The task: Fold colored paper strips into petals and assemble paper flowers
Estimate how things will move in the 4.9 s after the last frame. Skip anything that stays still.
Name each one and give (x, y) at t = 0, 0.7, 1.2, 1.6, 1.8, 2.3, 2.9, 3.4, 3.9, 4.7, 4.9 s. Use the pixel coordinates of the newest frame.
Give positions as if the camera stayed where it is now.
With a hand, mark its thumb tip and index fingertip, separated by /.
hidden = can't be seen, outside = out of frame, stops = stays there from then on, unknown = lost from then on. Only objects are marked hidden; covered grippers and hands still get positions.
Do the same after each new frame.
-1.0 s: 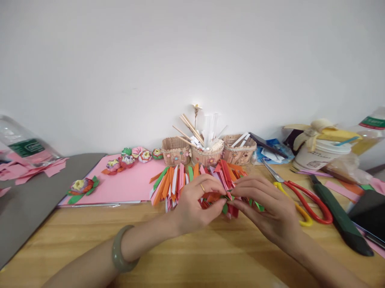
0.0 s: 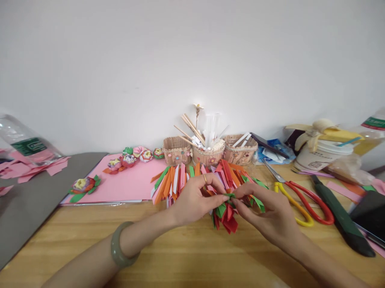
red, green and orange paper flower: (227, 212) (228, 210) (228, 205) (225, 194) (225, 192) (222, 192) (223, 191) (225, 204) stops
left hand: (228, 196)/(223, 196) (228, 195)/(224, 194) (223, 183)/(230, 182) (225, 183)/(227, 180) (225, 185)/(226, 182) (221, 181)/(218, 181) (215, 173)/(214, 175) (229, 188)/(222, 187) (224, 194)/(228, 188) (224, 194)/(222, 194) (227, 195)/(223, 196)
right hand: (235, 199)/(235, 203) (231, 196)/(232, 200) (238, 197)/(237, 201) (236, 190)/(237, 201) (228, 193)/(233, 210) (222, 200)/(225, 216) (244, 189)/(245, 200) (233, 190)/(228, 186) (233, 198)/(228, 190) (232, 193)/(230, 190) (232, 193)/(230, 189)

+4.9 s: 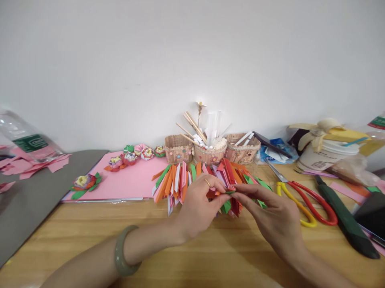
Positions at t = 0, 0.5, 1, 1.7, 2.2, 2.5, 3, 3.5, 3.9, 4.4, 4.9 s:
red, green and orange paper flower: (230, 203) (231, 203) (232, 203) (232, 204) (232, 210) (233, 218) (232, 217) (227, 208) (226, 211) (229, 212) (229, 212)
left hand: (229, 194)/(226, 195) (228, 199)/(234, 209) (230, 197)/(229, 203) (230, 198)/(227, 202) (235, 196)/(226, 197) (238, 201)/(231, 195) (226, 195)/(230, 195) (226, 192)/(223, 188) (226, 196)/(221, 193) (221, 198)/(224, 196) (221, 198)/(223, 199)
right hand: (235, 193)/(233, 189) (237, 198)/(230, 188) (238, 196)/(236, 191) (238, 197)/(236, 192) (238, 203)/(243, 206) (234, 198)/(239, 205) (237, 198)/(231, 197) (231, 195)/(233, 205) (232, 198)/(231, 207) (238, 200)/(236, 208) (235, 199)/(236, 209)

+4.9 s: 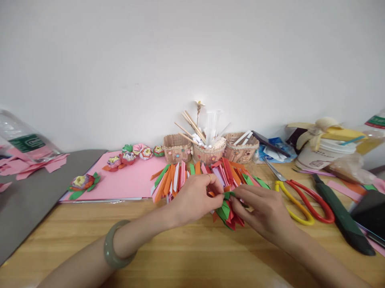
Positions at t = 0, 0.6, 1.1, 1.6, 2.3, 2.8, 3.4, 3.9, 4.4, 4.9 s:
red, green and orange paper flower: (228, 210) (229, 204) (226, 199) (226, 197) (225, 194) (225, 200) (230, 199) (230, 201) (233, 214) (235, 228)
left hand: (220, 197)/(222, 198) (232, 190)/(231, 189) (227, 186)/(230, 190) (221, 178)/(221, 182) (211, 172)/(213, 178) (217, 175)/(221, 189) (223, 188)/(232, 185) (225, 190)/(229, 190) (231, 197)/(227, 198) (235, 206)/(229, 199)
right hand: (233, 198)/(235, 207) (237, 194)/(231, 193) (231, 190)/(236, 204) (230, 191)/(237, 205) (245, 175)/(249, 193) (233, 192)/(229, 187) (236, 188)/(234, 186) (237, 193)/(236, 189) (237, 203)/(237, 205) (235, 200)/(238, 205)

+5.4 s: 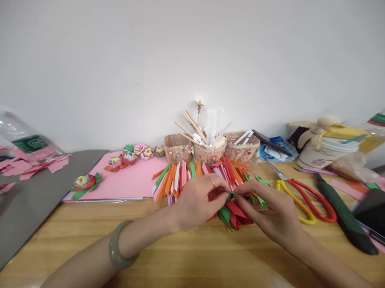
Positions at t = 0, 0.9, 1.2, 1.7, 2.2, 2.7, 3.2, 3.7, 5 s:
red, green and orange paper flower: (232, 212) (229, 210) (230, 203) (229, 196) (224, 189) (224, 189) (227, 191) (226, 200) (227, 203)
left hand: (226, 195)/(229, 197) (221, 191)/(222, 191) (231, 187)/(231, 189) (227, 185)/(230, 190) (217, 174)/(216, 181) (214, 173)/(214, 178) (222, 171)/(218, 175) (224, 182)/(225, 181) (226, 190)/(223, 191)
right hand: (237, 196)/(235, 197) (236, 196)/(233, 197) (239, 195)/(235, 197) (231, 188)/(236, 206) (226, 194)/(235, 208) (228, 197)/(234, 209) (246, 177)/(236, 177) (232, 192)/(228, 187) (233, 192)/(233, 195)

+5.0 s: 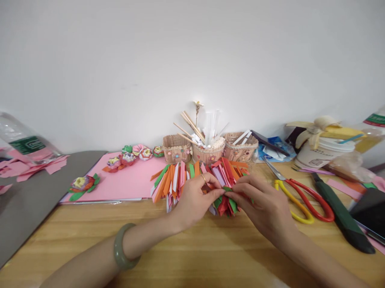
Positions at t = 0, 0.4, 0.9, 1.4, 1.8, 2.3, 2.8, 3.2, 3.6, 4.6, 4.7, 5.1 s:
red, green and orange paper flower: (225, 203) (227, 206) (227, 206) (227, 208) (228, 208) (233, 217) (229, 210) (224, 206) (224, 205) (227, 202) (228, 201) (226, 199)
left hand: (224, 190)/(221, 191) (227, 193)/(225, 190) (229, 194)/(227, 195) (230, 195)/(227, 193) (230, 195)/(229, 194) (233, 206)/(224, 198) (229, 195)/(224, 193) (220, 193)/(226, 197) (220, 192)/(222, 190) (219, 195)/(223, 202) (225, 197)/(227, 203) (224, 186)/(231, 187)
right hand: (231, 192)/(231, 195) (230, 193)/(233, 199) (230, 195)/(233, 200) (230, 194)/(233, 199) (231, 195)/(234, 200) (231, 198)/(234, 204) (230, 192)/(230, 196) (231, 198)/(227, 199) (231, 193)/(231, 200) (233, 195)/(230, 201) (232, 195)/(229, 200) (236, 195)/(228, 194)

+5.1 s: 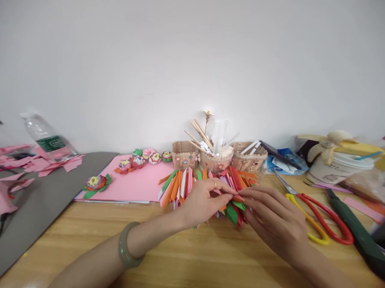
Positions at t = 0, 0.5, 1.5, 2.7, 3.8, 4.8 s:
red, green and orange paper flower: (235, 210) (234, 199) (232, 201) (233, 214) (242, 226) (247, 224)
left hand: (233, 196)/(240, 197) (231, 194)/(232, 197) (223, 189)/(227, 193) (231, 201)/(237, 198) (246, 211)/(245, 214) (250, 213)/(248, 199)
right hand: (246, 207)/(237, 204) (244, 202)/(240, 204) (235, 200)/(240, 216) (224, 244)/(224, 185) (232, 230)/(231, 217) (249, 213)/(244, 213)

